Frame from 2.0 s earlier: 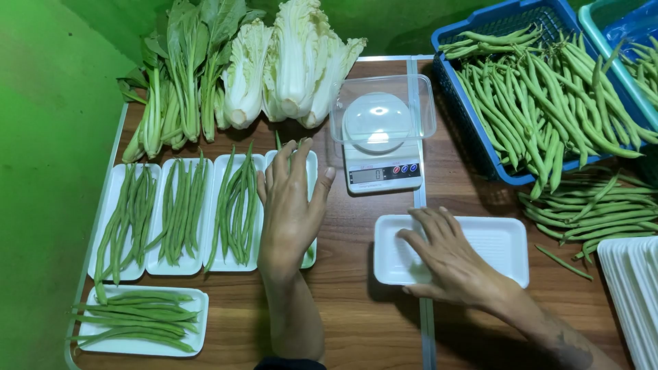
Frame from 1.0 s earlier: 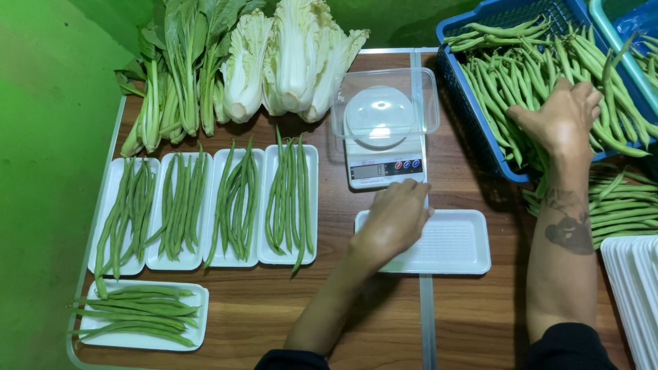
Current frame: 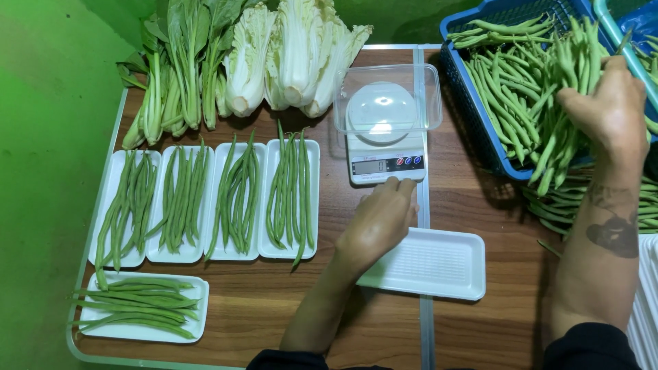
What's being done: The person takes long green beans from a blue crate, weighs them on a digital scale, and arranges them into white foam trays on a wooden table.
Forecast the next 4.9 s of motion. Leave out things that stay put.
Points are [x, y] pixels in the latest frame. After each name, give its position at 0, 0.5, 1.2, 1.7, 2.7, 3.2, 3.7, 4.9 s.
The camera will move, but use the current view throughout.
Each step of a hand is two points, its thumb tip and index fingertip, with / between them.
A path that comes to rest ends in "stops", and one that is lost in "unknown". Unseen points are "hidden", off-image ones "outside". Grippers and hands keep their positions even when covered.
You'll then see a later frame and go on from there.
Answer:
bunch of green beans: [571, 98] [623, 67] [413, 139] [386, 204] [411, 209] stops
thin green bean: hidden hidden hidden hidden hidden [416, 167] [431, 227] [447, 190]
left hand: [413, 205]/[410, 199] [377, 174]/[372, 145] [423, 168]/[394, 195] [346, 148]/[359, 160] [380, 156]/[381, 155] [376, 153]/[353, 120] [423, 176]/[437, 169] [447, 199]/[451, 197]
right hand: [567, 96]/[604, 68] [599, 96]/[625, 34] [422, 170]/[408, 127] [402, 207]/[391, 180] [408, 190]/[403, 175] [437, 190]/[439, 181] [456, 194]/[447, 157] [500, 156]/[499, 160]

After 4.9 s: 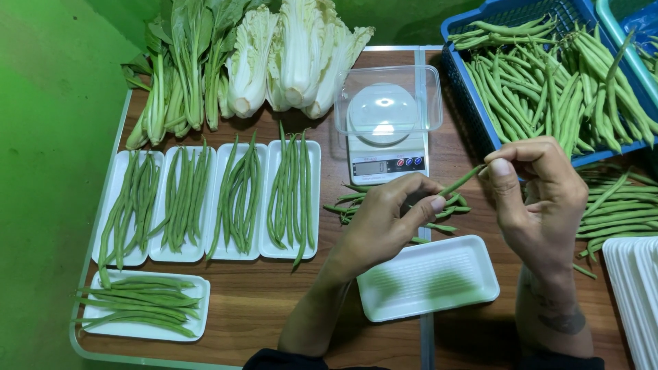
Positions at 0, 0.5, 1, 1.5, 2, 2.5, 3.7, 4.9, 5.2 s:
thin green bean: [444, 192] [436, 183] [441, 188] [436, 185] [434, 186] [466, 165] [409, 143] [405, 114] [405, 114]
long thick green bean: hidden hidden hidden hidden hidden hidden hidden [416, 174] [427, 196]
left hand: [443, 201]/[448, 199] [435, 188]/[442, 183] [439, 197]/[443, 198] [436, 192]/[441, 183] [436, 187]/[434, 188] [407, 186]/[412, 181] [362, 158]/[347, 114] [359, 153]/[308, 112] [395, 166]/[403, 158]
right hand: [496, 158]/[495, 162] [451, 180]/[450, 175] [476, 166]/[475, 168] [451, 180]/[450, 174] [445, 184]/[445, 181] [550, 135]/[549, 134] [451, 148]/[462, 141] [450, 191]/[453, 185] [440, 217]/[438, 201]

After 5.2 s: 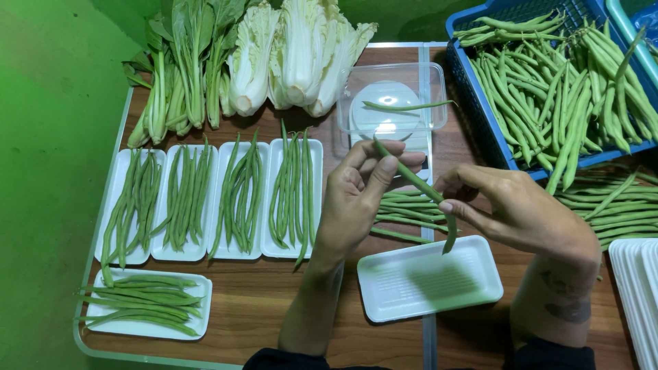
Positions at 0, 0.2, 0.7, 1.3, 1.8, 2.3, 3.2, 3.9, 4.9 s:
long thick green bean: [429, 191] [431, 232] [427, 233] [489, 177] [432, 214] [414, 218] [420, 219] [426, 221] [425, 222]
left hand: [396, 160]/[405, 152] [420, 174]/[436, 177] [442, 199]/[446, 200] [443, 216]/[438, 216] [448, 202]/[435, 186] [416, 174]/[421, 170] [388, 156]/[398, 147] [419, 181]/[421, 178] [401, 170]/[409, 166]
right hand: [442, 212]/[440, 196] [445, 178]/[430, 152] [451, 159]/[449, 164] [526, 137]/[523, 119] [446, 190]/[437, 162] [413, 216]/[411, 207] [413, 221]/[413, 216] stops

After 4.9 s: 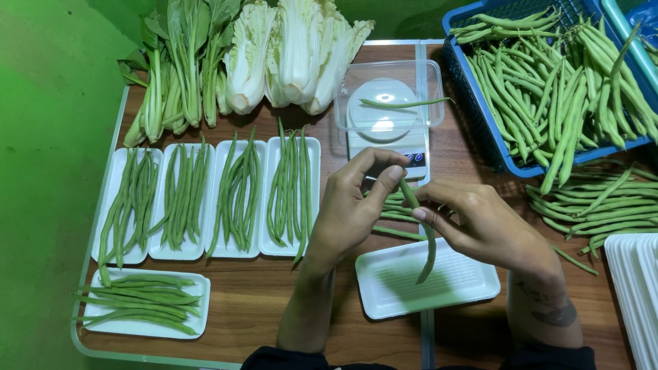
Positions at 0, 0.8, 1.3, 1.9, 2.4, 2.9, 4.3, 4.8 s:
long thick green bean: [424, 221] [424, 219] [424, 221] [423, 197] [493, 150] [417, 137] [403, 97] [404, 100]
left hand: [399, 169]/[407, 165] [397, 163]/[401, 154] [401, 166]/[406, 167] [421, 176]/[435, 175] [428, 204]/[427, 211] [365, 160]/[368, 158] [346, 143]/[348, 148] [324, 152]/[347, 127]
right hand: [414, 216]/[414, 211] [415, 217]/[412, 210] [413, 219]/[414, 213] [432, 185]/[435, 178] [514, 134]/[522, 128] [446, 148]/[444, 125] [397, 103]/[398, 101] [373, 198]/[360, 189]

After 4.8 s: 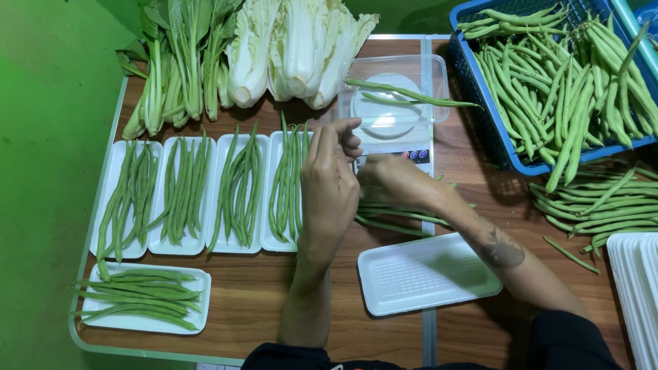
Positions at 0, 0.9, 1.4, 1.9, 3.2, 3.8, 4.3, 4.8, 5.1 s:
curved green bean: hidden [410, 202] [421, 168] [425, 171] [414, 213] [432, 184] [419, 204] [414, 217] [414, 216]
left hand: [332, 146]/[357, 121] [431, 181]/[434, 177] [422, 165]/[425, 165] [423, 171]/[428, 167] [432, 177]/[433, 172] [439, 178]/[439, 172] [436, 177]/[436, 174] stops
right hand: [377, 193]/[365, 185] [434, 138]/[438, 130] [435, 158]/[430, 153] [444, 165]/[443, 160] [437, 174]/[440, 167] [455, 154]/[451, 152] [459, 151]/[454, 151] [451, 162]/[444, 156] [446, 159]/[451, 157]

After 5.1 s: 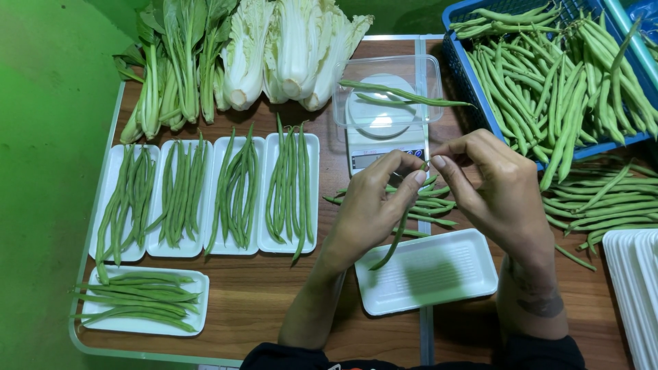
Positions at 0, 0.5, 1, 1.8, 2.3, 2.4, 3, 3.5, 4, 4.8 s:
curved green bean: [404, 217] [403, 218] [402, 217] [402, 217] [402, 220] [402, 220] [406, 216] [406, 217] [405, 217] [418, 217]
right hand: [435, 160]/[440, 157] [444, 163]/[435, 161] [442, 167]/[443, 160] [444, 170]/[447, 168] [438, 175]/[442, 173] [442, 173]/[440, 170] [438, 170]/[441, 157] [438, 171]/[438, 169] [442, 169]/[432, 165] [433, 178]/[440, 171]

